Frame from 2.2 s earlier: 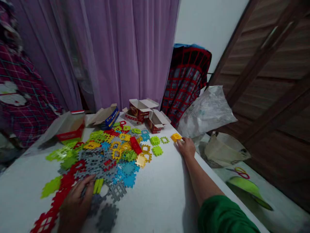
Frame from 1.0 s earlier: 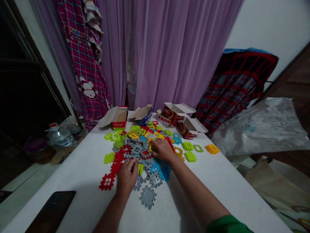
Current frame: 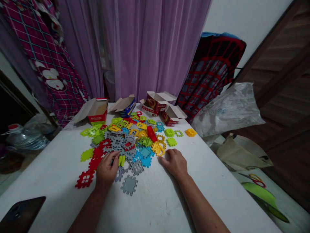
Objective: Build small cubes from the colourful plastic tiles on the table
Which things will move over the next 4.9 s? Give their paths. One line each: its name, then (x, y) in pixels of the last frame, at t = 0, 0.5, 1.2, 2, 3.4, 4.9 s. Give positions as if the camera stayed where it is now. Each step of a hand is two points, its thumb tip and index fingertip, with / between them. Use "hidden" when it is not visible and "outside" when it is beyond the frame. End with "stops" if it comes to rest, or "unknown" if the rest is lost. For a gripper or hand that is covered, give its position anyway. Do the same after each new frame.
yellow open-frame tile: (157, 148) (158, 149) (158, 149) (181, 146) (194, 136) (190, 132)
right hand: (160, 157)/(165, 154) (163, 158)/(165, 153) (163, 159)/(165, 156) (182, 152)/(185, 151) (194, 140)/(197, 141) (198, 137)/(197, 135)

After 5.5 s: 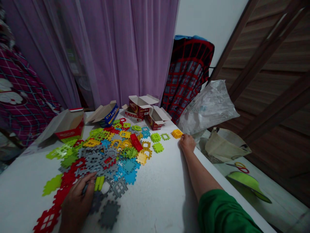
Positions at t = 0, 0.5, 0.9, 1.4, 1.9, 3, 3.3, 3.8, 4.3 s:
yellow open-frame tile: (125, 144) (125, 144) (125, 144) (125, 144) (117, 141) (129, 163) (129, 163) (129, 163) (134, 159)
right hand: (183, 138)/(182, 135) (186, 140)/(185, 136) (184, 145)/(184, 142) (136, 148)/(134, 145) (118, 147)/(118, 147) (136, 169)/(131, 157) (134, 168)/(132, 160) (133, 169)/(133, 162) (134, 167)/(139, 164)

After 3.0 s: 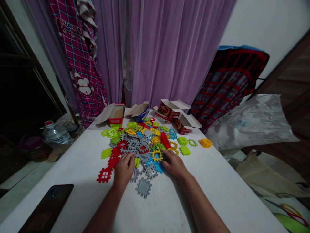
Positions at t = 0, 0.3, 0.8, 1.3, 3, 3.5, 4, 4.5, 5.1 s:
yellow open-frame tile: (157, 155) (157, 156) (157, 155) (162, 153) (203, 158) (203, 158) (209, 148) (207, 141) (207, 140)
left hand: (132, 157)/(135, 155) (132, 158)/(135, 155) (132, 157)/(136, 155) (132, 157)/(136, 155) (128, 160)/(128, 157) (128, 158)/(129, 152) stops
right hand: (164, 161)/(160, 150) (162, 160)/(160, 153) (161, 161)/(161, 155) (163, 159)/(166, 158) (204, 162)/(208, 163) (205, 163)/(208, 164) (209, 152)/(212, 154) (209, 143)/(212, 145) (208, 143)/(212, 144)

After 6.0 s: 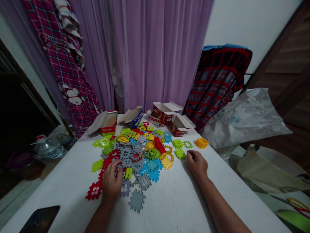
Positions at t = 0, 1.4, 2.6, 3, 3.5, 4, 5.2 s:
solid yellow tile: hidden (143, 151) (135, 156) stops
yellow four-pane window tile: hidden hidden (146, 152) (148, 153) (167, 167) (165, 167) (184, 168)
right hand: (188, 152)/(186, 152) (153, 151)/(147, 148) (148, 154)/(149, 150) (149, 158)/(151, 150) (175, 171)/(174, 169) (172, 172)/(170, 167) (187, 175)/(192, 170)

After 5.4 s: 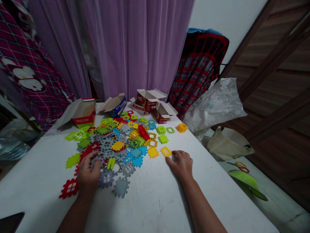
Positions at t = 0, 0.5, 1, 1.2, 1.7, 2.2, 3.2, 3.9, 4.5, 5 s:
yellow four-pane window tile: (166, 151) (167, 150) (167, 150) (169, 150) (170, 149) (171, 148) (184, 129) (182, 126) stops
right hand: (168, 157)/(172, 154) (170, 156)/(173, 151) (170, 155)/(173, 154) (171, 155)/(174, 154) (172, 154)/(175, 153) (173, 154)/(176, 153) (185, 134)/(188, 135) (184, 128)/(187, 128) (186, 129)/(188, 128) (187, 130)/(187, 127)

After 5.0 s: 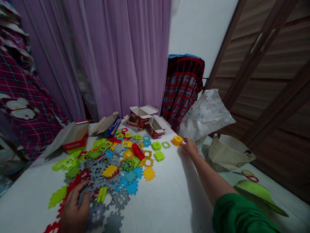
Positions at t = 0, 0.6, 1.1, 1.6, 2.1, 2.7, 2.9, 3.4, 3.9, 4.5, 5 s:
red curved plastic piece: (138, 151) (138, 151) (138, 151) (137, 151) (143, 140) stops
yellow four-pane window tile: hidden hidden hidden hidden hidden (130, 156) (135, 159) (138, 175) (138, 176) (145, 181) (145, 182)
right hand: (183, 144)/(182, 140) (183, 155)/(183, 150) (166, 164)/(165, 158) (137, 156)/(141, 149) (141, 145)/(140, 143) (131, 153)/(132, 155) (136, 156)/(139, 161) (150, 165)/(149, 165) (137, 185)/(141, 176) (150, 188)/(151, 183) (151, 190)/(150, 178)

